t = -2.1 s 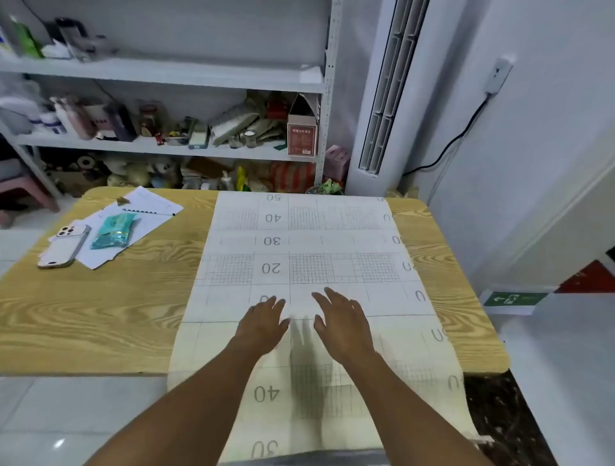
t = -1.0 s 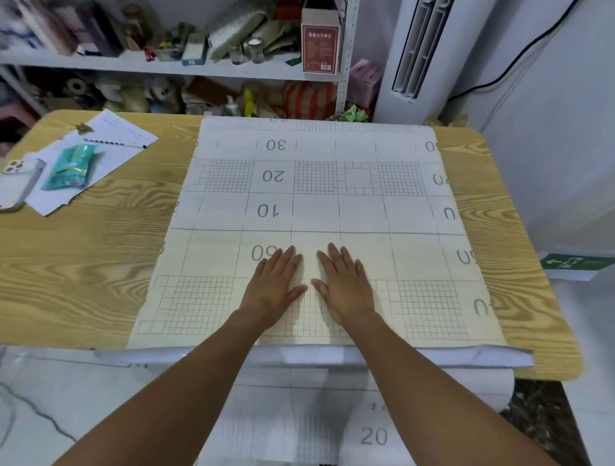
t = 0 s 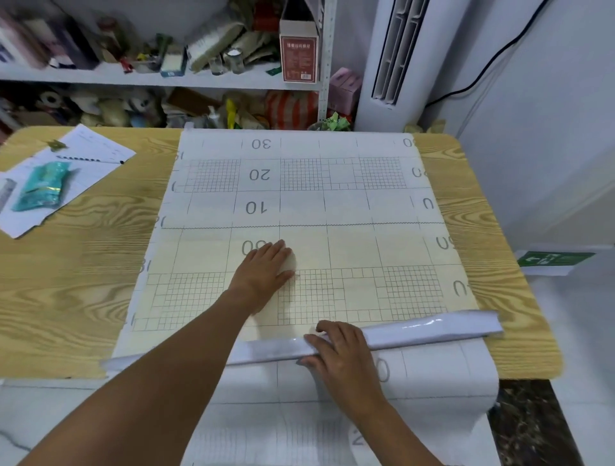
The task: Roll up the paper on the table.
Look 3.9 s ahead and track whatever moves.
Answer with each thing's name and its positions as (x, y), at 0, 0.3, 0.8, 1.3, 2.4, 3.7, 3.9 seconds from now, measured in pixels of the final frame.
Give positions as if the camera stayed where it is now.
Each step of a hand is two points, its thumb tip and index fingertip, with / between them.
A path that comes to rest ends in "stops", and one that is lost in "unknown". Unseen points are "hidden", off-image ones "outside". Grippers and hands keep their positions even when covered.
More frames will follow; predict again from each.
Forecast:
left hand: (291, 269)/(287, 244) (285, 268)/(288, 255) (281, 344)/(285, 320) (269, 345)/(280, 325) (265, 317)/(269, 311) (256, 323)/(261, 302) (250, 336)/(255, 319)
right hand: (298, 354)/(310, 337) (304, 331)/(309, 330) (303, 321)/(309, 320) (313, 344)/(316, 322) (320, 322)/(324, 317) (321, 312)/(322, 315) (322, 322)/(319, 314)

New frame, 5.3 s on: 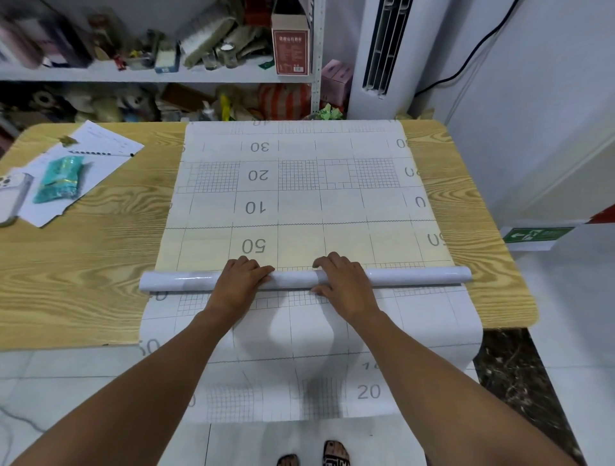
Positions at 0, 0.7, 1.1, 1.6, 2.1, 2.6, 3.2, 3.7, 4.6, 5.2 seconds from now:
white grid-printed paper sheet with glossy reverse: (302, 219) (302, 220) (302, 220) (304, 221) (301, 223) (302, 226) (300, 230) (299, 231) (297, 229) (298, 226)
left hand: (264, 277)/(265, 279) (264, 298)/(265, 286) (269, 274)/(276, 261) (272, 290)/(272, 272) (266, 286)/(262, 288) (269, 291)/(271, 275) (256, 297)/(261, 286) (265, 298)/(262, 281) (253, 317)/(252, 292) (254, 294)/(256, 286)
right hand: (311, 286)/(315, 265) (320, 276)/(319, 272) (320, 285)/(322, 272) (325, 275)/(323, 263) (322, 286)/(327, 278) (325, 274)/(325, 272) (322, 288)/(325, 276) (322, 282)/(325, 280) (318, 285)/(322, 275) (323, 287)/(325, 274)

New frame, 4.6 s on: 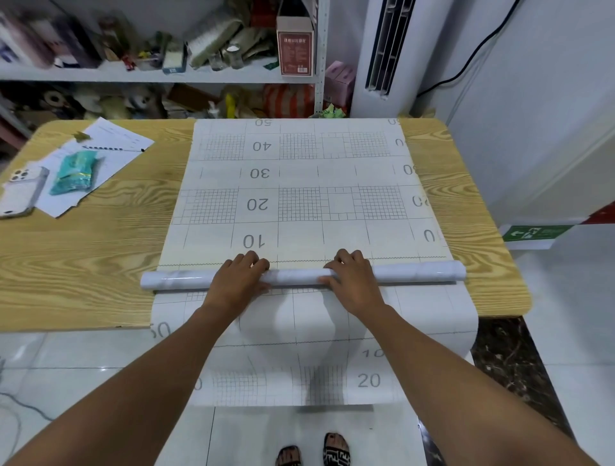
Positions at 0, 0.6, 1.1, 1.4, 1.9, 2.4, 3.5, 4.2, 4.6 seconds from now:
left hand: (258, 302)/(258, 279) (259, 280)/(261, 273) (264, 277)/(265, 264) (258, 278)/(263, 268) (261, 287)/(264, 263) (257, 280)/(264, 265) (259, 275)/(258, 265) (265, 279)/(260, 263) (258, 273)/(262, 264)
right hand: (320, 272)/(324, 264) (325, 275)/(327, 262) (326, 263)/(326, 254) (322, 274)/(328, 255) (326, 261)/(328, 254) (319, 275)/(328, 255) (330, 266)/(329, 248) (334, 259)/(337, 255) (330, 275)/(332, 251)

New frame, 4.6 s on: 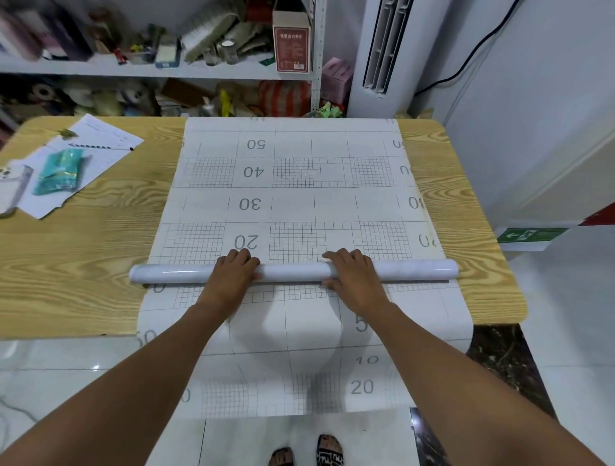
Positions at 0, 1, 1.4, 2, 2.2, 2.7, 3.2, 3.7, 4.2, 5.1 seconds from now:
left hand: (249, 279)/(253, 270) (257, 277)/(258, 263) (259, 270)/(259, 251) (261, 282)/(260, 264) (256, 281)/(255, 267) (258, 274)/(256, 262) (258, 280)/(256, 256) (256, 274)/(255, 263) (256, 285)/(255, 262) (261, 279)/(257, 254)
right hand: (323, 281)/(325, 256) (321, 283)/(330, 261) (330, 278)/(332, 259) (333, 271)/(333, 261) (322, 285)/(331, 263) (328, 276)/(335, 262) (331, 268)/(333, 258) (326, 282)/(336, 262) (329, 273)/(331, 256) (332, 278)/(337, 261)

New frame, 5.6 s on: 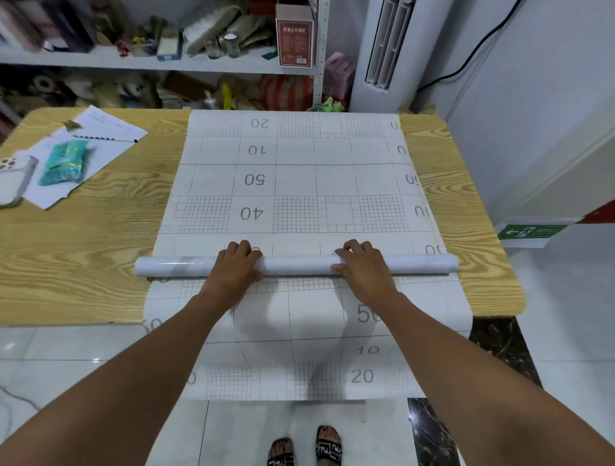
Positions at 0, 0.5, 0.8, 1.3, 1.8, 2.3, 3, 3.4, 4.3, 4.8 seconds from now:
left hand: (254, 282)/(254, 260) (258, 264)/(259, 253) (263, 277)/(257, 252) (260, 267)/(255, 249) (256, 262)/(259, 244) (256, 274)/(253, 251) (250, 264)/(256, 249) (259, 281)/(255, 248) (255, 259)/(253, 251) (257, 276)/(253, 247)

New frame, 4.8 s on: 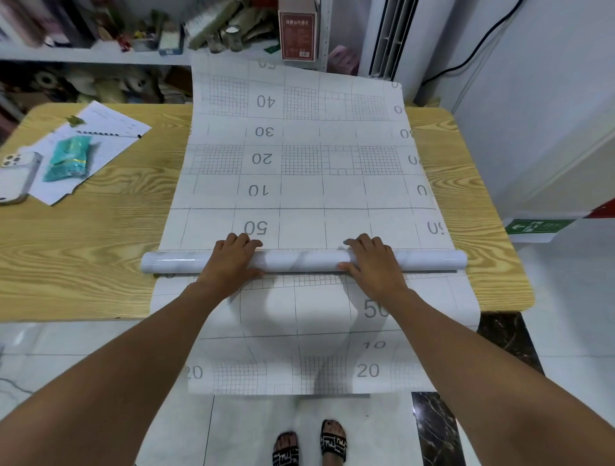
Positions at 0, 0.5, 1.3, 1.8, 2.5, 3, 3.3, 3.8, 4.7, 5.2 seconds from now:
white grid-printed paper sheet with glossy reverse: (303, 200) (303, 203) (303, 202) (304, 201) (305, 204) (306, 205) (307, 208) (306, 209) (306, 214) (308, 218)
left hand: (263, 271)/(258, 242) (264, 262)/(259, 247) (265, 274)/(257, 250) (267, 261)/(263, 244) (266, 276)/(261, 243) (264, 264)/(259, 247) (264, 258)/(259, 238) (261, 278)/(255, 252) (260, 257)/(257, 246) (261, 280)/(253, 253)
right hand: (339, 260)/(346, 241) (336, 270)/(350, 250) (341, 258)/(353, 252) (335, 275)/(352, 247) (341, 259)/(349, 247) (338, 271)/(351, 249) (341, 262)/(349, 243) (345, 255)/(350, 249) (342, 264)/(348, 247) (344, 262)/(350, 254)

